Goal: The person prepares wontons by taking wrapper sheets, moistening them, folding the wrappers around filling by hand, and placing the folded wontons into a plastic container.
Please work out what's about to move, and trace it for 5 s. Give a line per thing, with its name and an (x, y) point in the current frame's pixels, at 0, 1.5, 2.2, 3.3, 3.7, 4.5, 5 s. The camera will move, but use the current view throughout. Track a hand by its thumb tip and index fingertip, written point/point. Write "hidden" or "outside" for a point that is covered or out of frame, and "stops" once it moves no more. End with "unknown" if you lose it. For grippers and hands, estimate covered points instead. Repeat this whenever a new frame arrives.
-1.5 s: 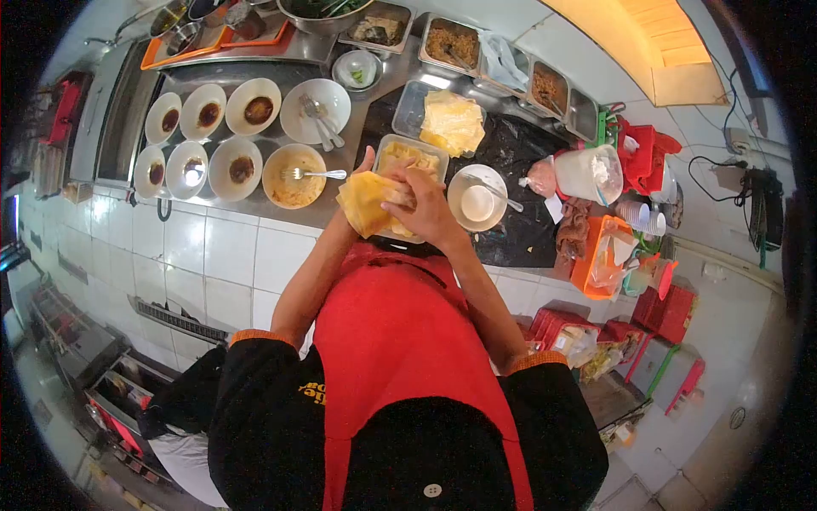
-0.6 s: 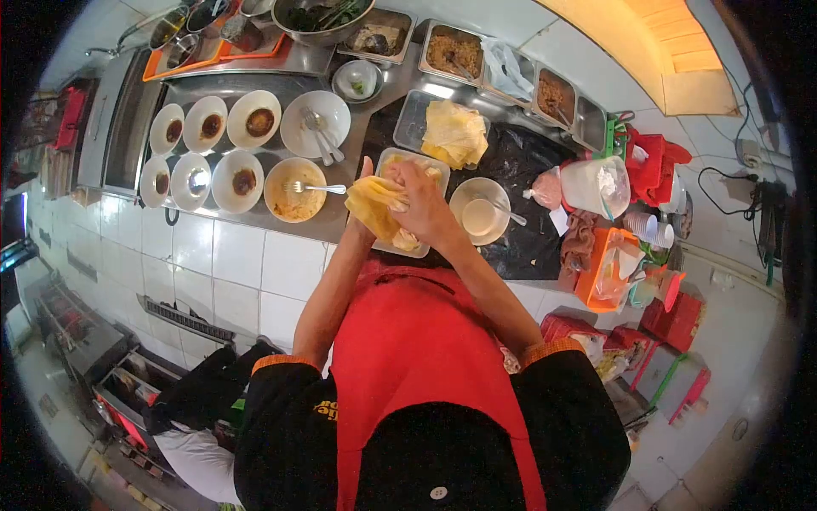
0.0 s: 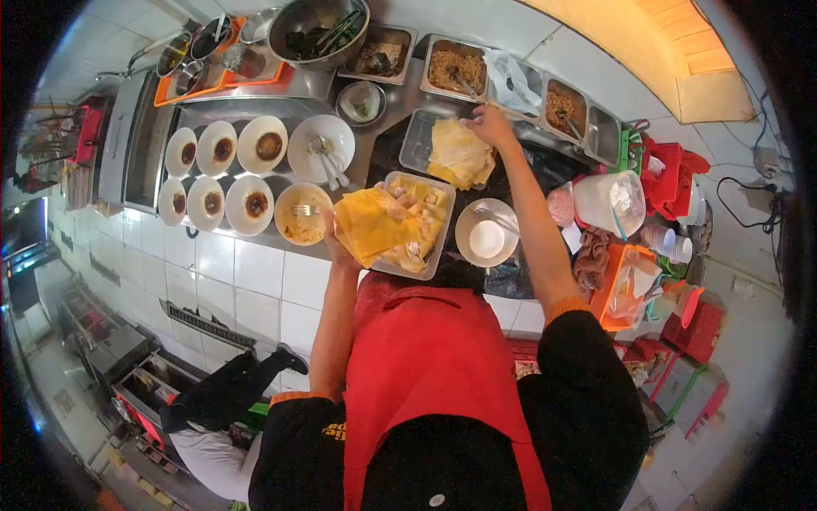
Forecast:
stack of yellow wonton wrappers: (370, 224) (364, 265) (413, 240) (402, 264) (417, 281) (420, 276) (386, 278)
yellow wonton wrapper: (460, 148) (455, 142) (451, 238) (416, 266) (433, 292) (443, 282) (425, 240)
left hand: (312, 207)/(380, 183) (342, 251)/(377, 229) (392, 220)/(427, 207) (402, 252)/(404, 242) (431, 271)/(426, 252) (426, 255)/(429, 243) (373, 259)/(386, 249)
right hand: (465, 123)/(476, 113) (466, 126)/(473, 110) (470, 223)/(472, 202) (482, 264)/(491, 246) (442, 292)/(440, 270) (444, 264)/(443, 247) (438, 228)/(435, 214)

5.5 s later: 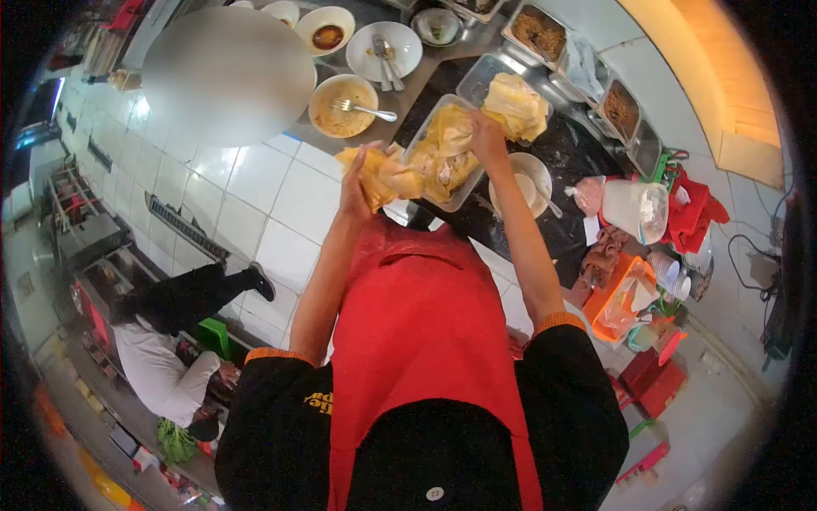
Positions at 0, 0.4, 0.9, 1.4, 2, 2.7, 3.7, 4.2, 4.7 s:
stack of yellow wonton wrappers: (382, 175) (416, 169) (442, 184) (434, 174) (444, 187) (388, 174) (452, 191) (456, 191) (464, 203)
yellow wonton wrapper: hidden hidden (464, 190) (465, 184) (472, 187) (452, 139) hidden hidden hidden
yellow wonton wrapper: hidden hidden hidden hidden hidden hidden (465, 196) (468, 199) (478, 212)
left hand: (359, 146)/(379, 142) (409, 138)/(438, 132) (471, 174)/(464, 158) (460, 156)/(457, 148) (469, 170)/(467, 163) (356, 143)/(384, 136) (477, 182)/(466, 167) (472, 179)/(466, 167) (489, 196)/(482, 173)
right hand: (472, 122)/(469, 111) (450, 162)/(452, 147) (488, 183)/(491, 166) (484, 181)/(491, 159) (483, 175)/(485, 153) (461, 132)/(462, 123) (485, 190)/(496, 177) (508, 219)/(519, 203) (492, 210)/(496, 188)

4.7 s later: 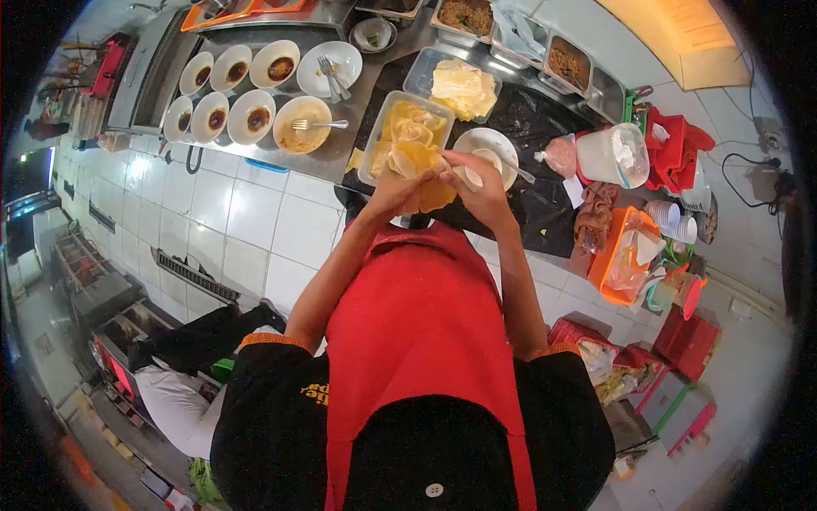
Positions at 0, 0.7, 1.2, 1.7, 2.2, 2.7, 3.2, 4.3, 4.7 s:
stack of yellow wonton wrappers: (416, 180) (402, 181) (336, 188) (359, 173) (395, 171) (406, 173) (394, 172) (340, 186) (380, 174)
yellow wonton wrapper: (430, 185) (418, 182) (402, 148) hidden hidden hidden hidden hidden hidden
yellow wonton wrapper: hidden hidden hidden hidden (404, 170) (421, 177) (419, 173) (390, 156) hidden
left hand: (436, 167)/(428, 150) (421, 164)/(416, 152) (304, 168)/(321, 160) (335, 149)/(365, 136) (392, 146)/(408, 139) (427, 160)/(419, 143) (401, 147)/(405, 141) (314, 164)/(335, 152) (371, 149)/(399, 139)
right hand: (442, 179)/(440, 157) (437, 163)/(437, 149) (417, 142)/(412, 135) (393, 145)/(395, 132) (422, 163)/(424, 147) (430, 173)/(425, 148) (432, 163)/(434, 142) (400, 151)/(403, 137) (404, 172)/(406, 152)

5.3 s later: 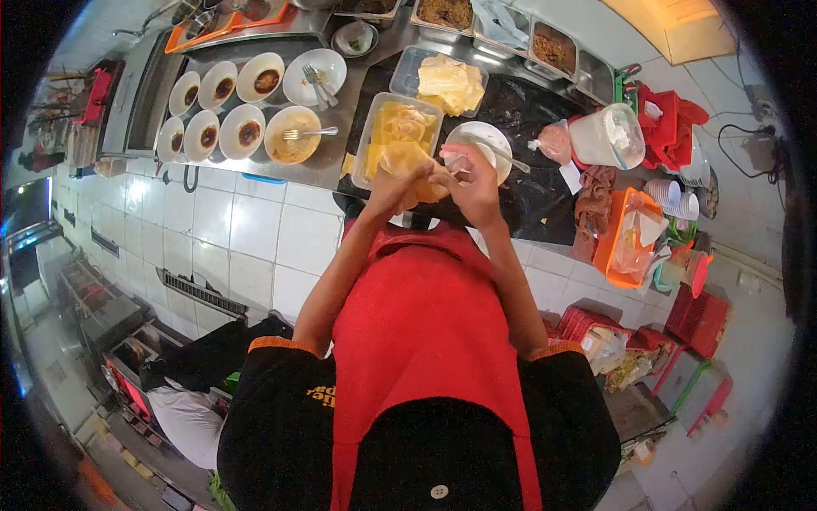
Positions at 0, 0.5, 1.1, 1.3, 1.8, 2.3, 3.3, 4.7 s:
stack of yellow wonton wrappers: (408, 175) (412, 176) (418, 181) (414, 183) (402, 203) (339, 230) (345, 218) (405, 204)
yellow wonton wrapper: (423, 179) (427, 179) (439, 184) (442, 187) (415, 198) (383, 173) hidden hidden
left hand: (424, 166)/(418, 154) (425, 166)/(416, 155) (434, 166)/(421, 154) (421, 162)/(420, 159) (404, 182)/(409, 177) (306, 208)/(323, 204) (315, 198)/(332, 188) (417, 189)/(411, 178)
right hand: (440, 173)/(444, 152) (474, 178)/(480, 158) (454, 184)/(453, 166) (455, 173)/(454, 158) (425, 189)/(423, 173) (385, 162)/(384, 153) (372, 195)/(372, 177) (428, 205)/(428, 179)

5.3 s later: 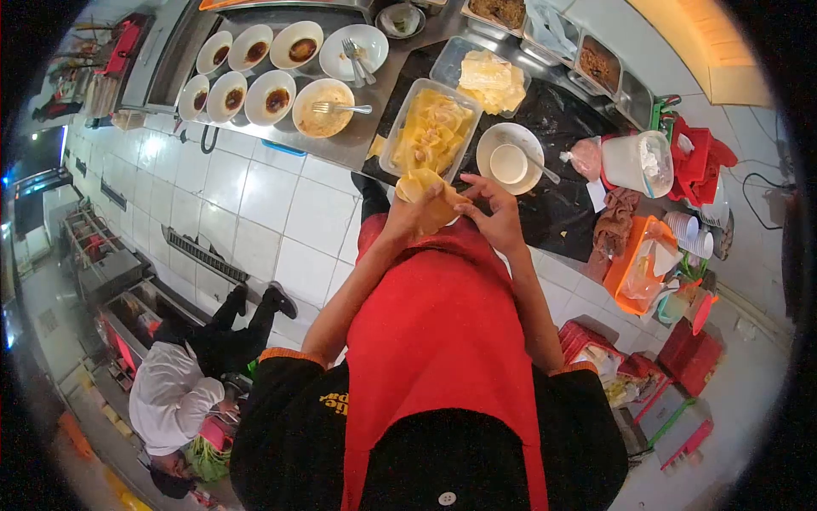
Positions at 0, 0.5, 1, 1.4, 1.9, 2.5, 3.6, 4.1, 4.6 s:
stack of yellow wonton wrappers: (425, 202) (420, 209) (375, 186) (353, 194) (371, 173) (421, 154) (429, 169) (439, 175) (432, 174)
yellow wonton wrapper: (439, 206) (439, 211) (455, 129) (445, 115) hidden hidden hidden hidden hidden
left hand: (439, 187)/(436, 180) (438, 194)/(437, 191) (355, 153)/(372, 152) (324, 165)/(341, 160) (343, 147)/(366, 136) (403, 121)/(437, 113) (438, 153)/(436, 143) (465, 171)/(454, 153) (445, 155)/(443, 151)
right hand: (459, 203)/(463, 180) (451, 198)/(451, 177) (471, 124)/(469, 111) (459, 105)/(455, 95) (438, 130)/(446, 113) (441, 156)/(443, 138) (506, 190)/(512, 170) (461, 186)/(461, 158) (474, 170)/(476, 156)

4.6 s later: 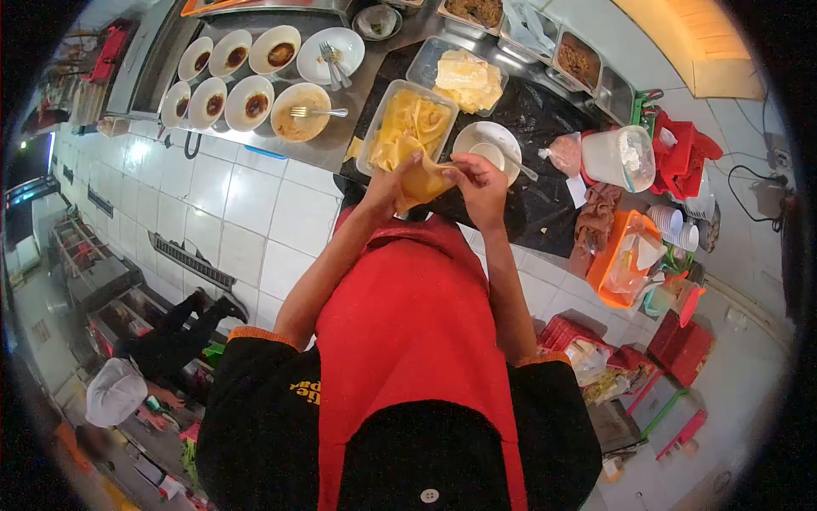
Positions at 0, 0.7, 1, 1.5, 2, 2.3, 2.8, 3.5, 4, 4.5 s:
stack of yellow wonton wrappers: (406, 175) (364, 185) (351, 182) (388, 170) (409, 172) (410, 171) (396, 166) (365, 177) hidden hidden
yellow wonton wrapper: (426, 180) (427, 146) (414, 127) hidden hidden hidden hidden hidden hidden hidden
yellow wonton wrapper: hidden hidden hidden hidden (423, 181) (422, 185) (417, 179) (420, 152) (456, 157) (409, 140)
left hand: (418, 156)/(417, 152) (360, 156)/(372, 155) (331, 156)/(352, 146) (377, 140)/(408, 132) (425, 162)/(422, 156) (430, 168)/(423, 160) (407, 152)/(407, 147) (373, 160)/(378, 158) (431, 133)/(413, 117) (406, 121)/(395, 105)
right hand: (447, 170)/(450, 157) (441, 140)/(441, 125) (426, 123)/(426, 111) (407, 166)/(411, 153) (442, 177)/(445, 159) (432, 184)/(434, 157) (437, 174)/(442, 152) (435, 147)/(435, 137) (467, 149)/(471, 137) (422, 133)/(423, 123)

